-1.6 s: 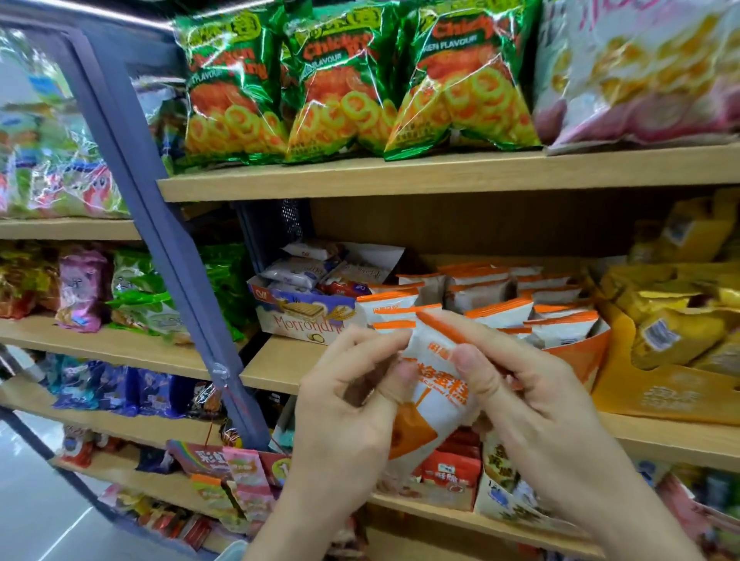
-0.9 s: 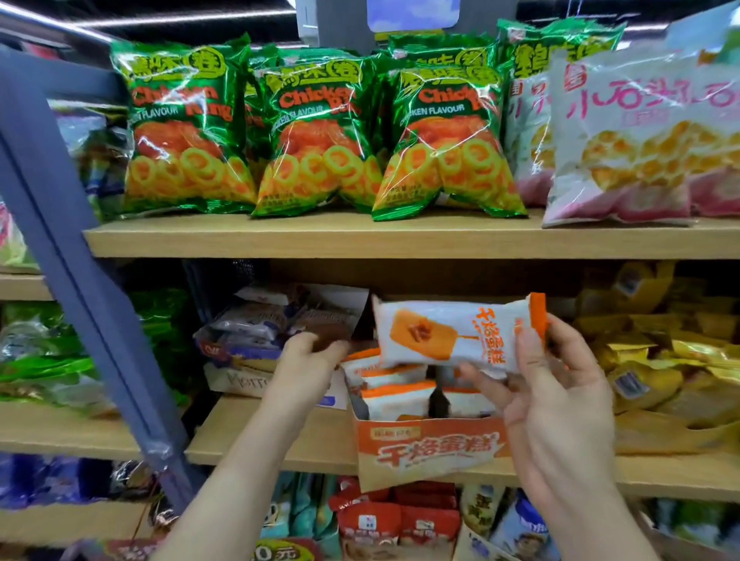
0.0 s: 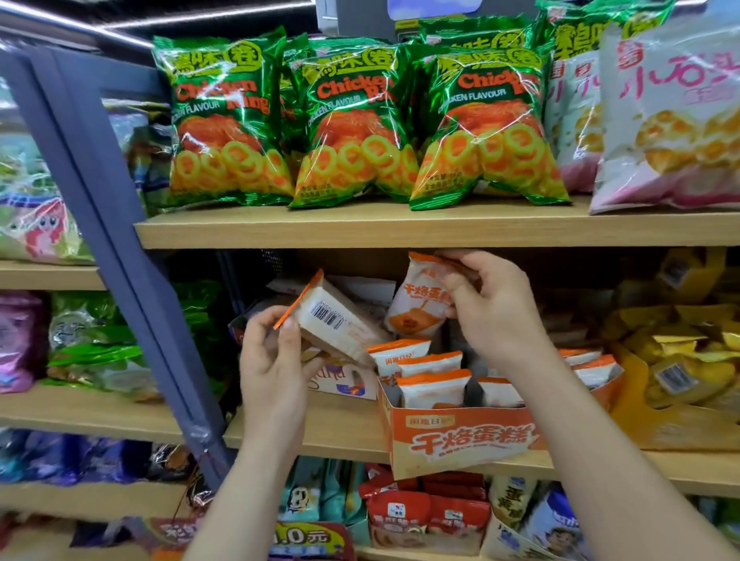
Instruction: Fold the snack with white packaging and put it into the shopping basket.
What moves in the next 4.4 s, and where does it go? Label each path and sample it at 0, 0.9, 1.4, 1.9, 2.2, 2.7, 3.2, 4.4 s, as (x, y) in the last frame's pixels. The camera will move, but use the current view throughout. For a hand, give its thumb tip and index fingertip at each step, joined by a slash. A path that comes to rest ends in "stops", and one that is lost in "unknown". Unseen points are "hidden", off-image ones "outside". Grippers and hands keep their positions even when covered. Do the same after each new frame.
white and orange cake packet: (423, 296) hidden hidden (433, 330) stops
white and orange cake packet: (335, 320) (315, 330) (299, 357) (299, 487) outside outside outside outside
left hand: (292, 316)/(297, 311) (240, 325)/(257, 310) (328, 429)/(312, 390) (323, 505)/(331, 475) (295, 527)/(296, 490) (407, 528)/(392, 482) (370, 541)/(354, 536) outside
right hand: (442, 266)/(425, 243) (359, 347)/(353, 317) (352, 385)/(338, 372) (343, 445)/(311, 498) (324, 512)/(303, 484) outside/(388, 498) outside/(452, 545) outside

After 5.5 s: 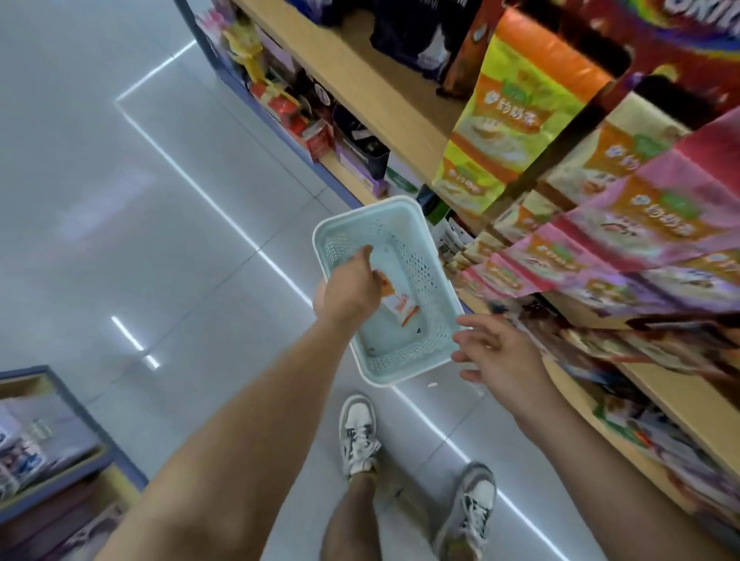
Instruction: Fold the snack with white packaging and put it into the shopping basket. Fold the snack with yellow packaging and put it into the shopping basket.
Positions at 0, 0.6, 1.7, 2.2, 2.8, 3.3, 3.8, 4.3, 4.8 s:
white and orange cake packet: (393, 297) (414, 322) stops

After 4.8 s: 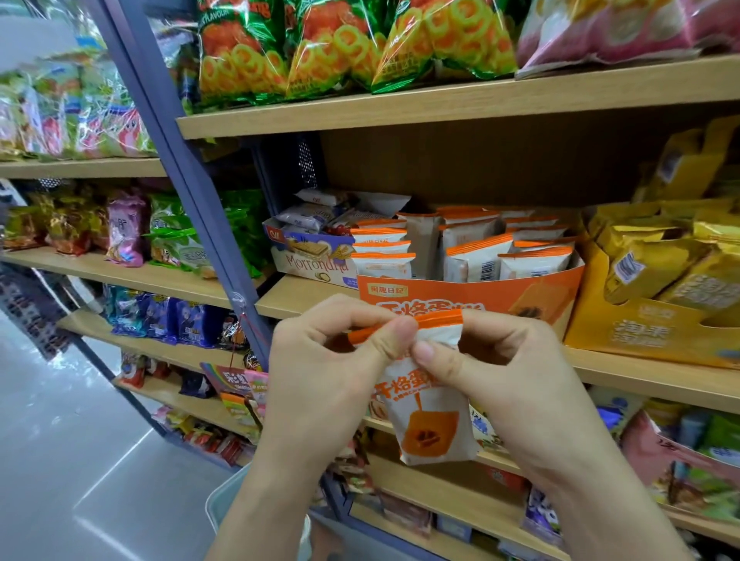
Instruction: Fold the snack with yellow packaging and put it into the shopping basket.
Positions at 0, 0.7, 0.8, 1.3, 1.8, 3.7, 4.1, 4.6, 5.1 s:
white and orange cake packet: (421, 387) (401, 390) (400, 383) (394, 381) (391, 357) (396, 375) (390, 362) (385, 380) (402, 386)
left hand: (414, 321)/(415, 321) (398, 319)/(403, 310) (386, 311)/(393, 308) (396, 351)/(409, 315) (345, 330)/(351, 322) (367, 344)/(372, 333) (383, 333)/(386, 318) (378, 318)/(374, 331) (381, 342)/(385, 329)
right hand: (418, 347)/(402, 324) (402, 355)/(381, 322) (398, 354)/(380, 315) (411, 372)/(389, 341) (418, 365)/(396, 334) (432, 337)/(418, 335) (418, 355)/(407, 332) (389, 350)/(399, 327) (412, 349)/(411, 341)

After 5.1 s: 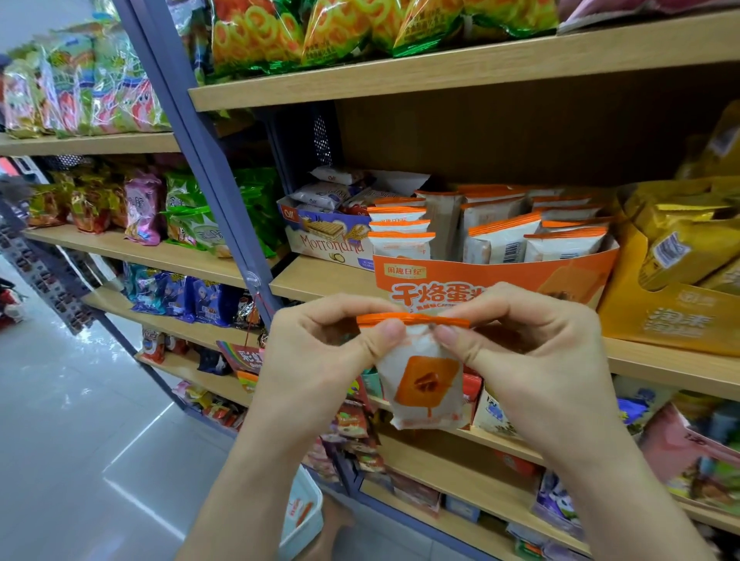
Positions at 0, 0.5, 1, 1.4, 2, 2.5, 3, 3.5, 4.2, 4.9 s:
white and orange cake packet: (421, 370) (421, 337) (414, 348) (410, 341) (439, 341) (455, 358) (462, 353) (478, 278) (467, 207) (456, 249)
left hand: (399, 324)/(403, 310) (403, 308)/(413, 285) (410, 307)/(416, 278) (354, 290)/(366, 296) (377, 311)/(388, 300) (414, 329)/(417, 328) (446, 338)/(450, 310) (451, 276)/(458, 241) (393, 241)/(419, 221) (448, 269)/(452, 267)
right hand: (432, 332)/(431, 323) (431, 344)/(413, 294) (431, 352)/(406, 306) (455, 335)/(439, 306) (478, 329)/(468, 309) (468, 334)/(463, 311) (479, 335)/(483, 322) (494, 256)/(485, 245) (467, 196)/(465, 199) (455, 195)/(443, 177)

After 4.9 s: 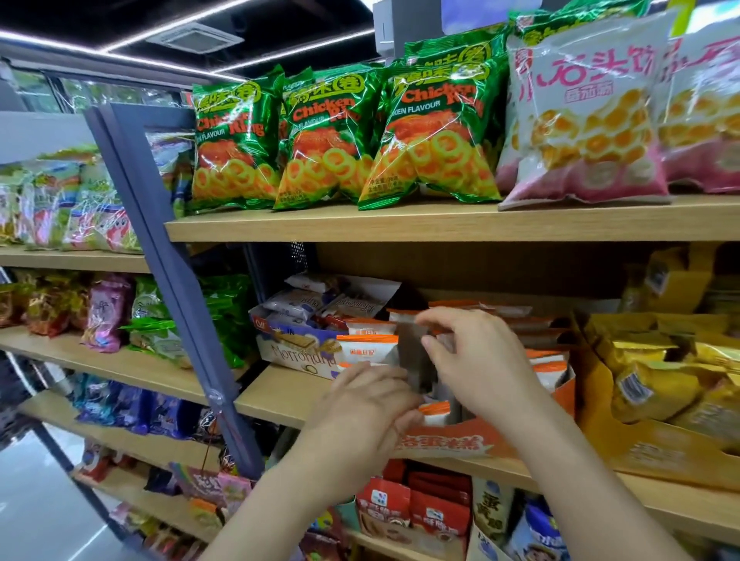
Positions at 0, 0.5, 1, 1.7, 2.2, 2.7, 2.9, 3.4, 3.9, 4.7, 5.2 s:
white and orange cake packet: (408, 335) (404, 325) (461, 358) (446, 490) (440, 545) (435, 546) (429, 546) (399, 541) outside outside (192, 557)
left hand: (422, 409)/(426, 397) (419, 433)/(426, 426) (424, 381)/(438, 359) (463, 485)/(455, 452) (391, 460)/(402, 428) (392, 475)/(397, 471) (412, 503)/(418, 482) (367, 533)/(361, 482) (176, 507)/(195, 504) (41, 539)/(63, 515) (83, 553)/(98, 543)
right hand: (423, 329)/(410, 309) (402, 310)/(396, 288) (469, 402)/(482, 371) (497, 449)/(475, 397) (453, 478)/(440, 449) (450, 491)/(424, 475) (432, 524)/(407, 488) outside/(358, 528) outside/(228, 529) outside outside/(124, 557)

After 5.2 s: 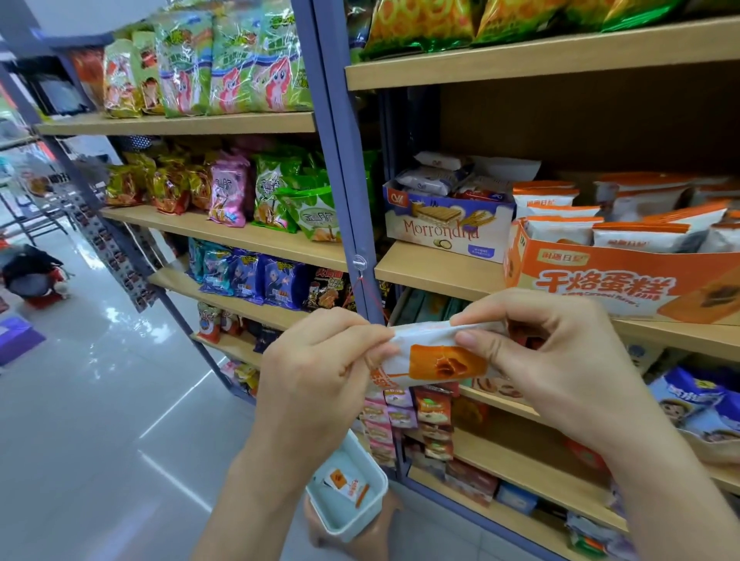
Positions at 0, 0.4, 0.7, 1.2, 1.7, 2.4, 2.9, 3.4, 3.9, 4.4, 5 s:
white and orange cake packet: (434, 354) (426, 347) (419, 348) (427, 364) (429, 353) (428, 375) (425, 389) (427, 359) (423, 362) (428, 350) (681, 261)
left hand: (380, 330)/(382, 328) (394, 319)/(397, 313) (384, 330)/(399, 307) (421, 328)/(427, 315) (412, 324)/(411, 314) (413, 326)/(412, 318) (405, 313)/(406, 315) (411, 319)/(425, 313) (369, 320)/(375, 323) (356, 312)/(362, 314) (536, 265)/(552, 272)
right hand: (460, 332)/(448, 324) (453, 340)/(443, 288) (451, 331)/(452, 323) (433, 342)/(439, 335) (441, 338)/(446, 321) (454, 333)/(437, 319) (415, 359)/(414, 306) (427, 360)/(403, 326) (456, 365)/(438, 346) (497, 341)/(479, 331) outside

